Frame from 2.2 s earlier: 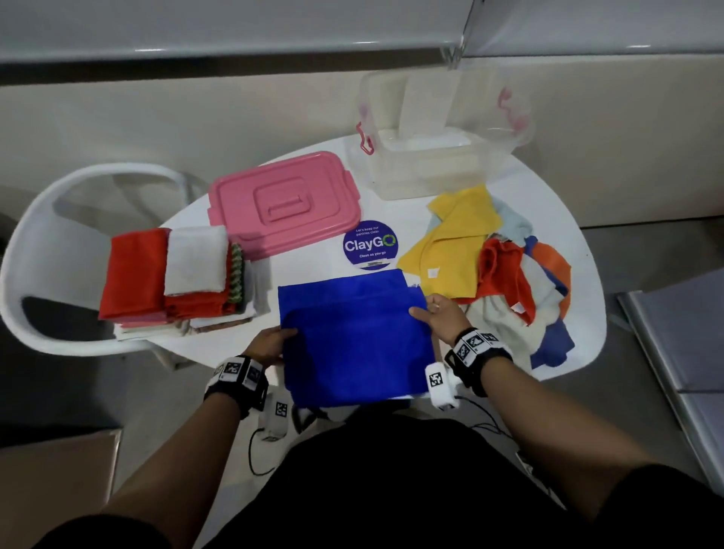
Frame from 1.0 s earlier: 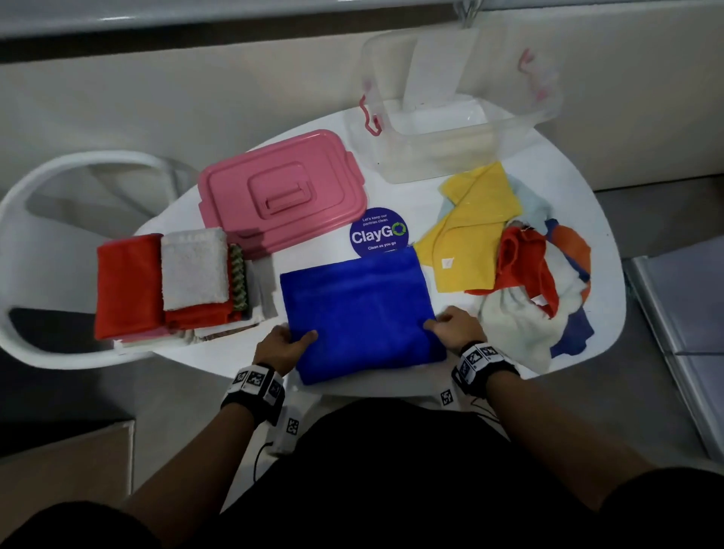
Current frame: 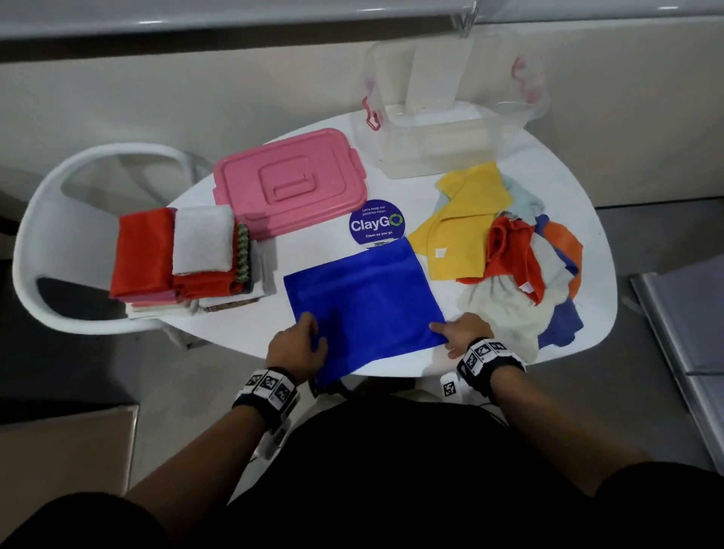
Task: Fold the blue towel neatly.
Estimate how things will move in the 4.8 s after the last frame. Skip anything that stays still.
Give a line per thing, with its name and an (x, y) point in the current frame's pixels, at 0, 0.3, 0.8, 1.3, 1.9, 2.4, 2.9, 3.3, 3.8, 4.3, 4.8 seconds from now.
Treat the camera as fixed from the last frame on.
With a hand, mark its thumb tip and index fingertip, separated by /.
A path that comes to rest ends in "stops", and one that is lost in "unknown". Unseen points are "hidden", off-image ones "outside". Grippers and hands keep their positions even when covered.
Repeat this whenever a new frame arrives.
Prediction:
blue towel: (362, 306) (359, 299) (359, 296) (337, 238) (354, 217) (353, 223) (357, 291) (357, 281) (351, 278) (353, 281) (351, 300)
left hand: (325, 340)/(312, 334) (354, 378)/(346, 350) (310, 334)/(312, 328) (258, 235)/(261, 235) (269, 167)/(264, 178) (302, 229)/(291, 230) (308, 307)/(295, 314) (299, 279)/(296, 278) (291, 267)/(289, 279) (312, 277)/(289, 286) (308, 297)/(287, 284)
right hand: (429, 324)/(445, 337) (431, 314)/(456, 309) (429, 321)/(432, 319) (418, 218)/(418, 220) (446, 165)/(437, 176) (446, 218)/(435, 229) (426, 280)/(424, 294) (426, 253)/(423, 257) (414, 242)/(413, 251) (377, 294)/(385, 286) (392, 297)/(402, 271)

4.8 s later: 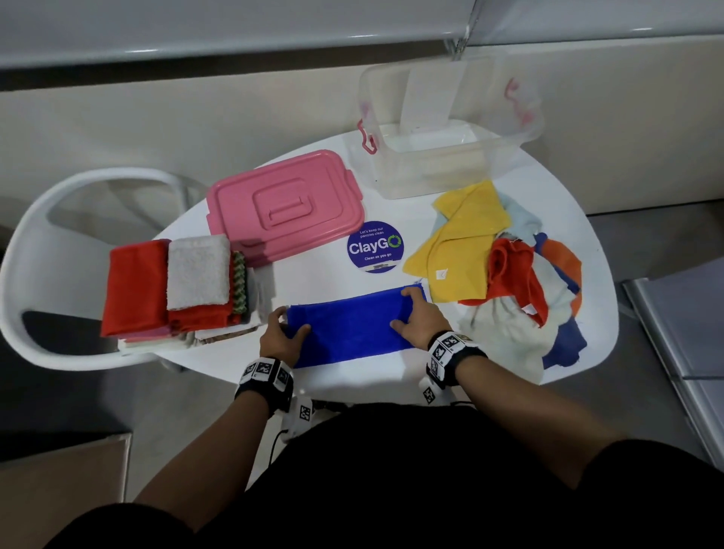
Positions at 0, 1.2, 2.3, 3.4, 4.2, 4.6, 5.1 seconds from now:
blue towel: (353, 326) (391, 325) (390, 320) (399, 297) (405, 326) (343, 315) (136, 283)
left hand: (309, 325)/(286, 311) (365, 341)/(361, 332) (361, 330)/(344, 322) (384, 284)/(370, 287) (413, 318)/(392, 293) (333, 286)/(314, 281) (127, 258)/(116, 259)
right hand: (395, 321)/(403, 294) (398, 350)/(396, 346) (378, 385)/(378, 341) (423, 294)/(429, 295) (415, 340)/(402, 315) (339, 325)/(342, 314) (150, 292)/(167, 278)

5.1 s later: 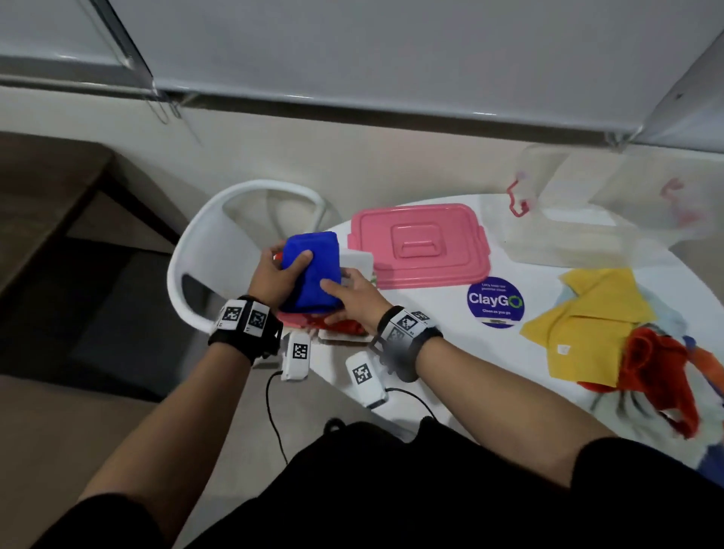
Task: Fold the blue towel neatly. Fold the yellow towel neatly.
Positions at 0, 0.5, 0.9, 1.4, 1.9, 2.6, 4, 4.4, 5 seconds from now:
blue towel: (311, 272) (295, 269) stops
yellow towel: (590, 323) (590, 323) (590, 323) (590, 323) (590, 323) (590, 323) (538, 319) (507, 290) (536, 317)
left hand: (312, 250)/(296, 250) (290, 251)/(276, 236) (313, 262)/(313, 245) (314, 260)/(313, 240) (374, 264)/(377, 257) (562, 355)/(550, 332) (592, 262)/(573, 263) (536, 257)/(514, 251) (501, 283)/(506, 282)
right hand: (321, 282)/(330, 275) (329, 269)/(335, 262) (328, 288)/(333, 265) (328, 286)/(332, 262) (431, 295)/(441, 280) (643, 399)/(663, 387) (564, 310)/(579, 271) (568, 267)/(572, 262) (633, 299)/(631, 298)

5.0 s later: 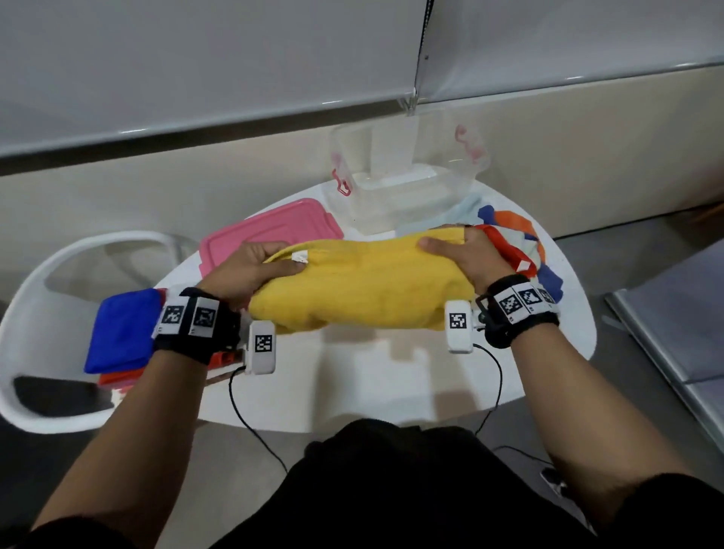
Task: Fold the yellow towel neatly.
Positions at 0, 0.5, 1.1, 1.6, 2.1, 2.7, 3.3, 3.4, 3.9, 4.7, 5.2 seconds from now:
yellow towel: (364, 283) (361, 329) (357, 336) (360, 345) (371, 353) (388, 349) (387, 346) (390, 340) (391, 335) (384, 340) (383, 339)
left hand: (306, 267)/(310, 265) (310, 291)/(312, 292) (297, 354)/(305, 341) (312, 365)/(296, 361) (325, 393)/(301, 406) (315, 410)/(339, 382) (339, 389)/(333, 387) (346, 379)/(337, 376) (356, 353)/(349, 353) (355, 347)/(344, 353) (347, 400)/(364, 367)
right hand: (421, 241)/(423, 239) (422, 290)/(420, 284) (412, 375)/(405, 372) (437, 371)/(423, 370) (431, 365)/(429, 355) (408, 387)/(400, 374) (374, 429)/(370, 399) (372, 420)/(373, 403) (406, 365)/(410, 367) (414, 357)/(422, 361) (406, 393)/(396, 370)

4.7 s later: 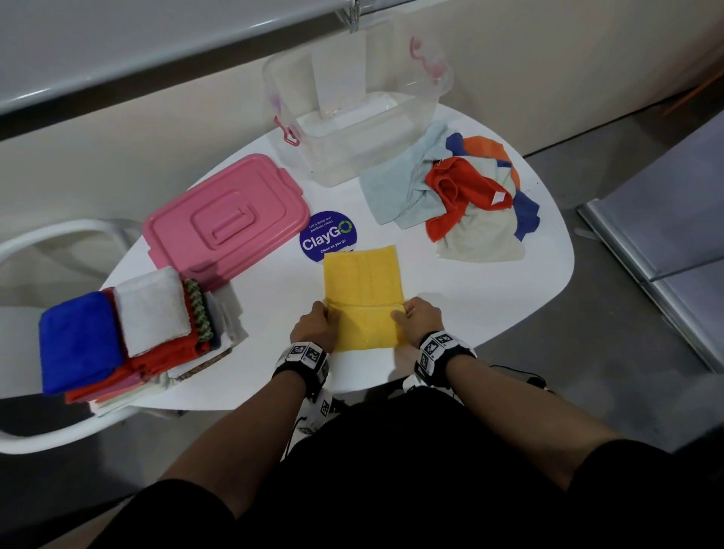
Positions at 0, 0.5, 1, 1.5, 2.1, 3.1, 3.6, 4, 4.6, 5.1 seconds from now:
yellow towel: (364, 299) (362, 298) (360, 295) (355, 288) (356, 285) (309, 315) (164, 310) (144, 306) (138, 312) (149, 313)
left hand: (335, 313)/(325, 319) (335, 366)/(347, 330) (336, 326)/(336, 318) (325, 285)/(318, 289) (323, 271)/(311, 280) (290, 276)/(277, 284) (134, 279)/(113, 269) (92, 285)/(93, 267) (91, 309)/(101, 296) (74, 308)/(84, 291)
right hand: (397, 312)/(405, 314) (393, 348)/(380, 328) (387, 326)/(381, 323) (374, 295)/(384, 279) (386, 271)/(394, 266) (325, 308)/(317, 304) (183, 319)/(184, 302) (150, 321)/(159, 304) (135, 339)/(120, 295) (122, 349)/(121, 303)

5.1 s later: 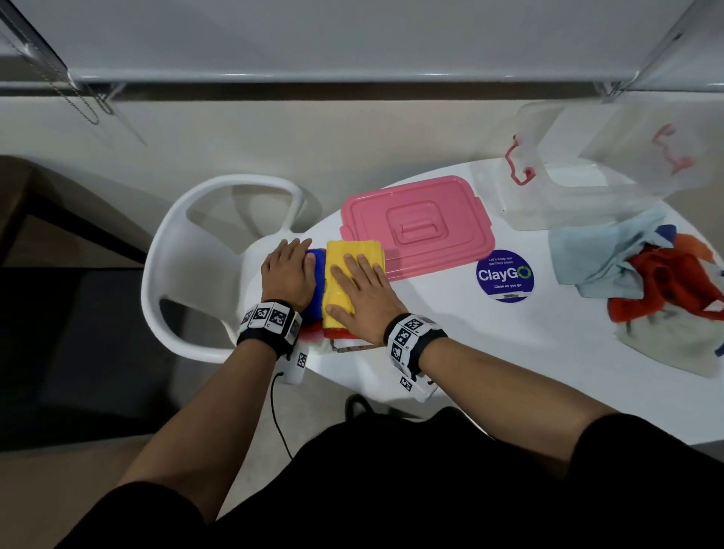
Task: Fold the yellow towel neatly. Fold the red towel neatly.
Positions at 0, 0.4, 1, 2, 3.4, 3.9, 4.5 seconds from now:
red towel with white tag: (670, 282) (670, 282) (670, 282) outside (551, 282) (514, 361) (505, 343)
left hand: (307, 256)/(307, 243) (357, 238)/(366, 227) (609, 310)/(594, 305) (706, 198)/outside (493, 301)/(496, 302) (456, 363)/(458, 365) (454, 301)/(448, 308)
right hand: (329, 306)/(336, 266) (413, 267)/(409, 253) (701, 297)/outside outside (627, 316)/(620, 322) (578, 377)/(572, 380) (580, 329)/(573, 337)

